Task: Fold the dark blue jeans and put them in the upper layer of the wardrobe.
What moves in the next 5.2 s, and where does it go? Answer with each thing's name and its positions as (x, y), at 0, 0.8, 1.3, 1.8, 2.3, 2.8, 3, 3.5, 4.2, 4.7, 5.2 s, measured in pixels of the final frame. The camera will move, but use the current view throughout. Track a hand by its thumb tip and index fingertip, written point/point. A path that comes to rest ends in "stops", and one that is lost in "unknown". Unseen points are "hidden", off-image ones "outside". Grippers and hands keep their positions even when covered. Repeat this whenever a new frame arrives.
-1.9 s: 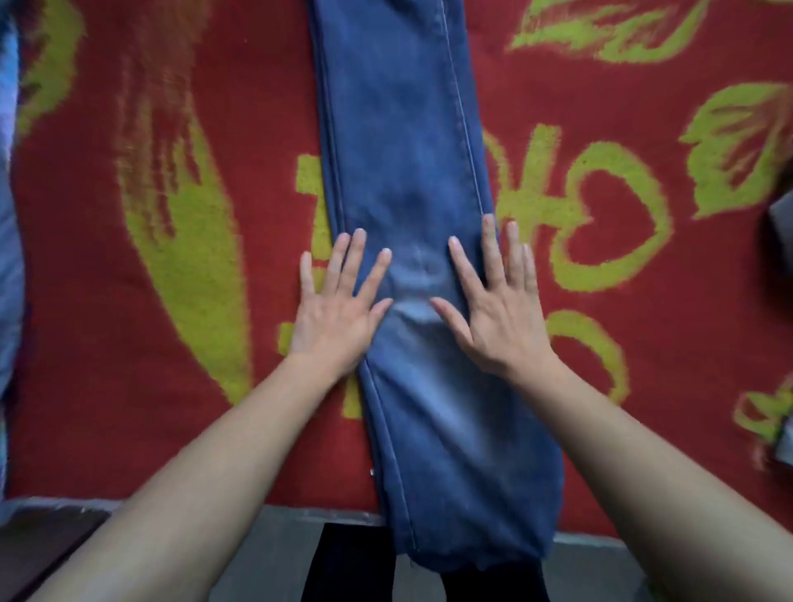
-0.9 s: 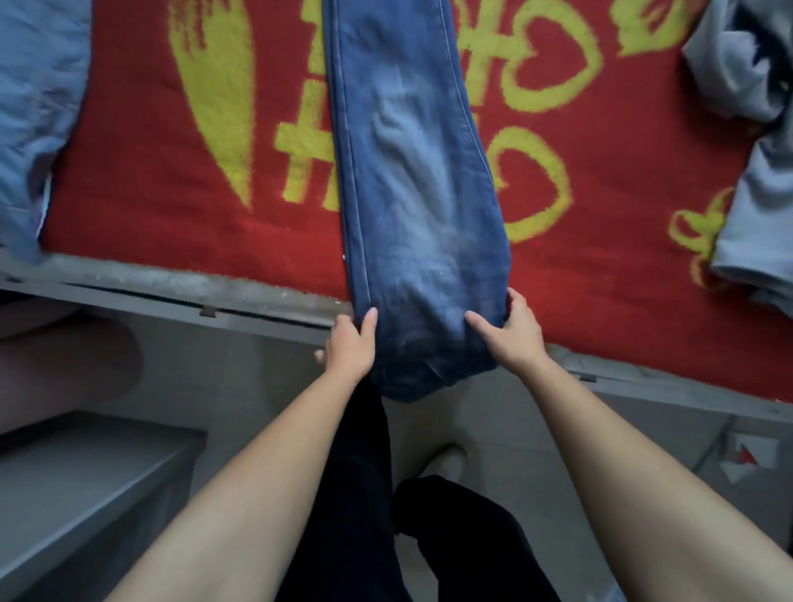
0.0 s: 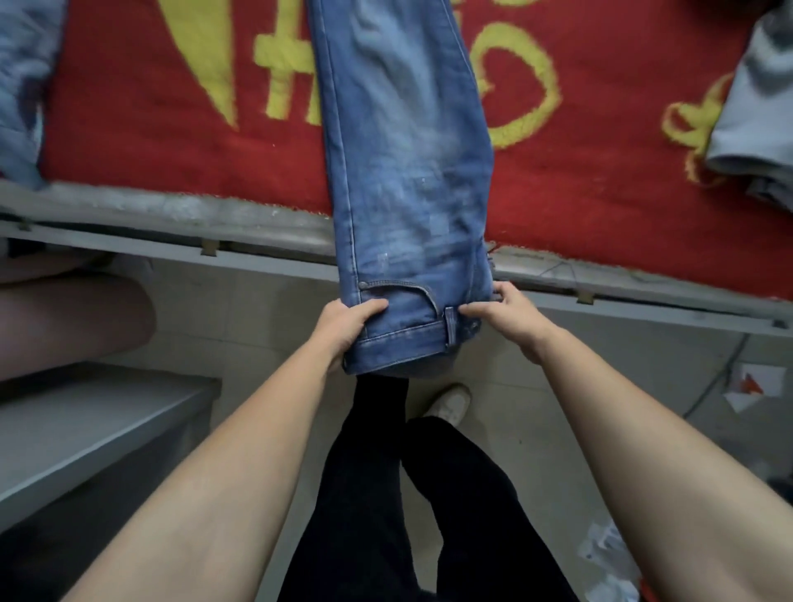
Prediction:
dark blue jeans: (406, 149) (410, 98) (392, 81) (401, 112) (415, 160) (408, 130) (382, 53) (379, 67) (385, 49) (390, 65) (393, 49)
left hand: (387, 305)/(379, 305) (370, 325)/(385, 331) (309, 105)/(311, 132) (364, 154)/(335, 194) (378, 239)/(386, 257) (325, 152)/(342, 163) (292, 94)/(292, 107) (358, 107)/(354, 71) (343, 77)/(329, 62) outside (341, 61)/(360, 61)
right hand: (460, 310)/(472, 298) (520, 286)/(521, 289) (484, 99)/(479, 126) (447, 124)/(464, 174) (472, 197)/(493, 234) (518, 98)/(509, 130) (480, 51)/(490, 61) (407, 115)/(416, 67) (433, 9)/(447, 20) outside (457, 54)/(439, 38)

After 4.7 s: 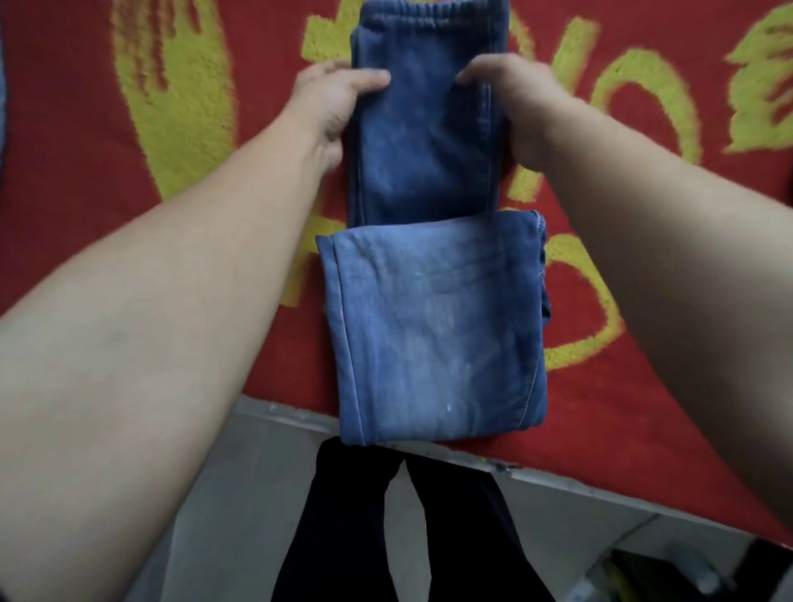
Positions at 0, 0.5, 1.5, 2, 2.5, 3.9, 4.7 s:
dark blue jeans: (434, 273) (447, 338) (445, 402) (332, 405) hidden hidden hidden
left hand: (391, 93)/(371, 85) (382, 349)/(404, 335) (401, 401)/(395, 306) (264, 416)/(263, 365) unknown
right hand: (456, 86)/(464, 90) (523, 343)/(505, 317) (474, 415)/(450, 273) (409, 398)/(343, 237) unknown

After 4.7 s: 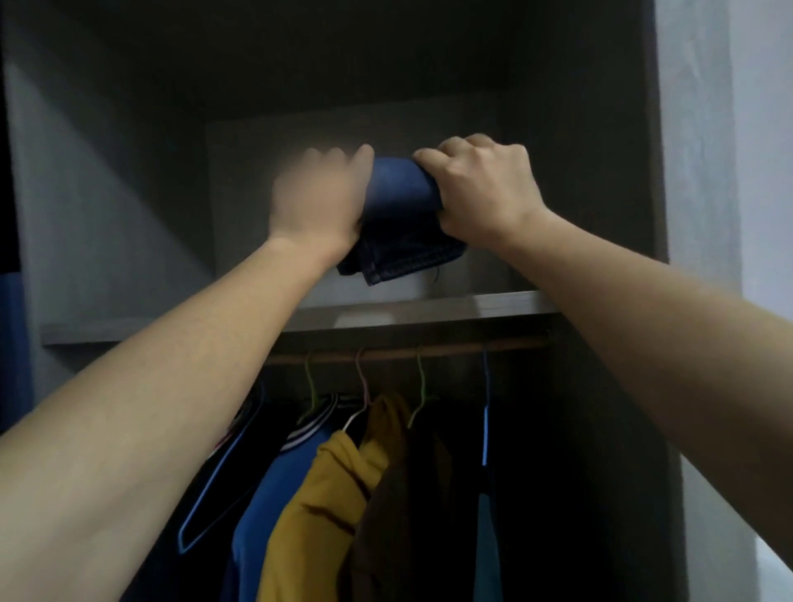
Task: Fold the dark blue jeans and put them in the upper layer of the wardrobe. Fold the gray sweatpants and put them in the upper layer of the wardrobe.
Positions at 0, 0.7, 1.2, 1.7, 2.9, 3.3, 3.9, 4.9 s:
dark blue jeans: (399, 217) (401, 277) (414, 277) (454, 272) (432, 270) (432, 270) hidden hidden
left hand: (352, 212)/(354, 144) (374, 296)/(378, 273) (381, 284)/(403, 272) (427, 281)/(451, 263) (393, 312)/(386, 272) (781, 580)/(678, 417) unknown
right hand: (439, 198)/(423, 157) (428, 293)/(422, 274) (450, 285)/(444, 251) (491, 284)/(494, 255) (485, 330)/(512, 277) unknown

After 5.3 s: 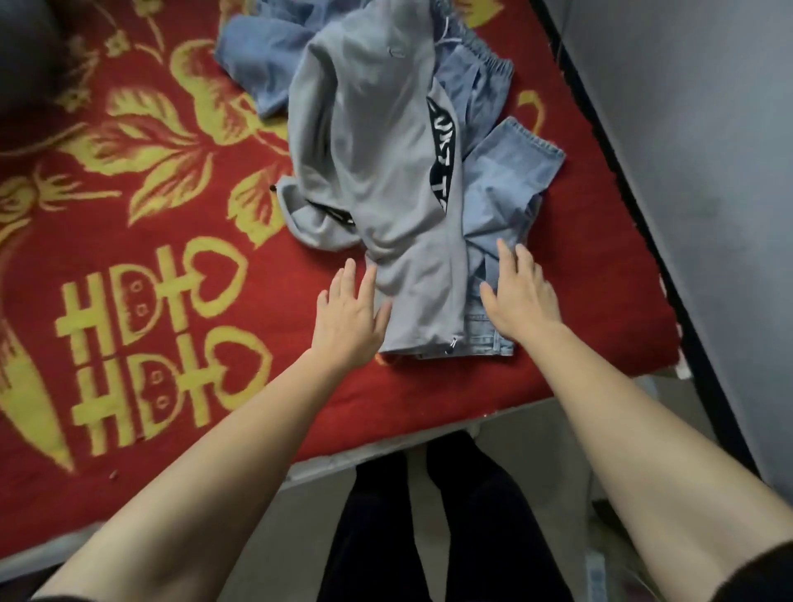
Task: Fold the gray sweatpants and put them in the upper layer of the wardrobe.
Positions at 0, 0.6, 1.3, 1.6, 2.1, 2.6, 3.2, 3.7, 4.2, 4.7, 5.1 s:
gray sweatpants: (384, 174) (394, 226) (300, 262) (290, 264) (287, 279) (284, 299) (284, 308) (258, 342) outside outside outside
left hand: (387, 301)/(367, 264) (352, 248)/(361, 209) (216, 345)/(220, 344) (244, 303)/(236, 282) (303, 333)/(310, 310) (304, 340)/(300, 324) (402, 367)/(378, 342) (179, 360)/(182, 350) outside unknown
right hand: (483, 284)/(507, 241) (417, 302)/(425, 292) (334, 245)/(376, 210) (366, 236)/(375, 186) (379, 264)/(389, 252) (402, 359)/(412, 367) (363, 265)/(375, 271) (315, 284)/(323, 235) (51, 378)/(14, 301) outside unknown

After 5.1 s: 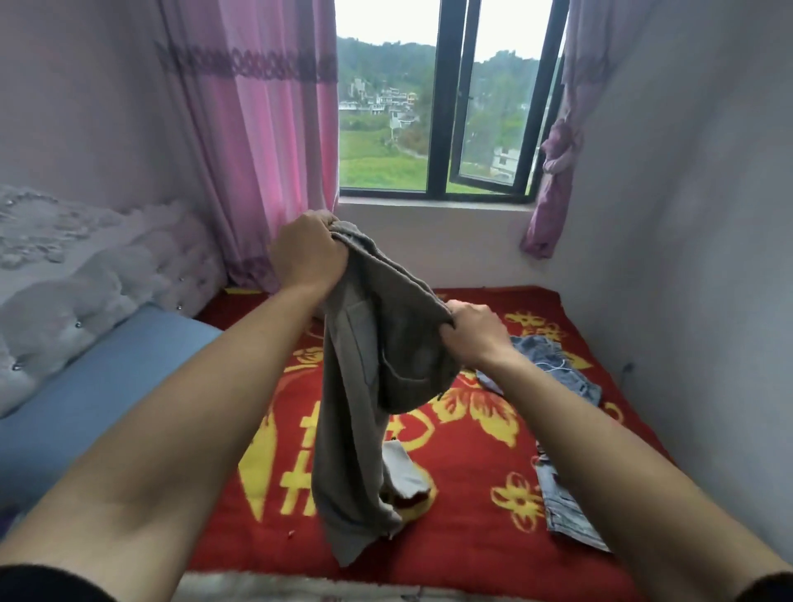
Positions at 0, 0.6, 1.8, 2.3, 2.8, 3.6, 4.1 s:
gray sweatpants: (369, 366) (400, 315) (418, 204) (411, 331) (401, 438) (407, 487) (404, 500)
left hand: (327, 236)/(337, 231) (287, 142)/(293, 127) (353, 136)/(362, 119) (357, 340)/(367, 339) (349, 567)/(362, 541) (443, 564)/(443, 563) (486, 571)/(470, 569)
right hand: (446, 324)/(447, 325) (506, 116)/(507, 107) (503, 139)/(487, 108) (476, 336)/(463, 325) (476, 553)/(462, 533) (487, 523)/(492, 517) (477, 490)/(485, 492)

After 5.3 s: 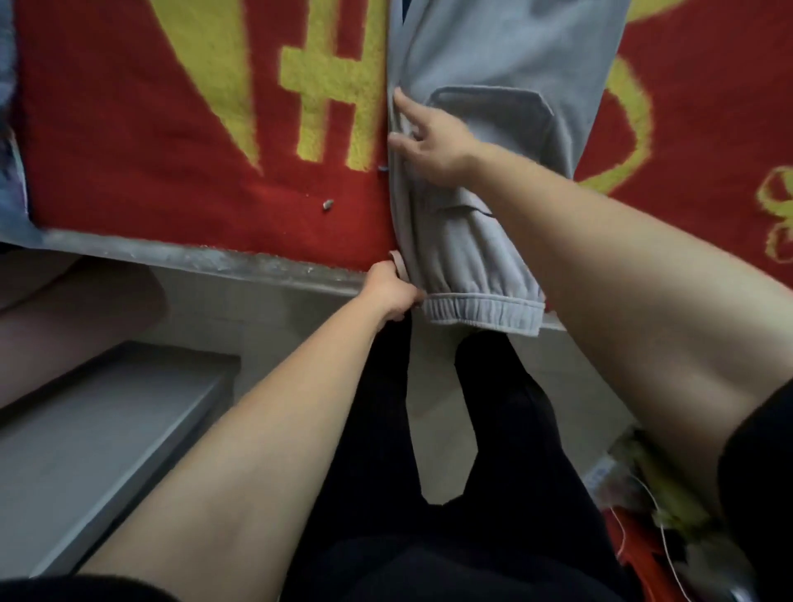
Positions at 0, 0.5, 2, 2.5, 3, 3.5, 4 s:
gray sweatpants: (489, 112) (493, 77) (516, 106) outside outside outside outside
left hand: (427, 295)/(416, 282) (411, 117)/(394, 114) (424, 205)/(398, 200) outside outside outside outside
right hand: (395, 136)/(399, 95) (506, 102)/(499, 58) (577, 200)/(602, 173) outside outside outside outside

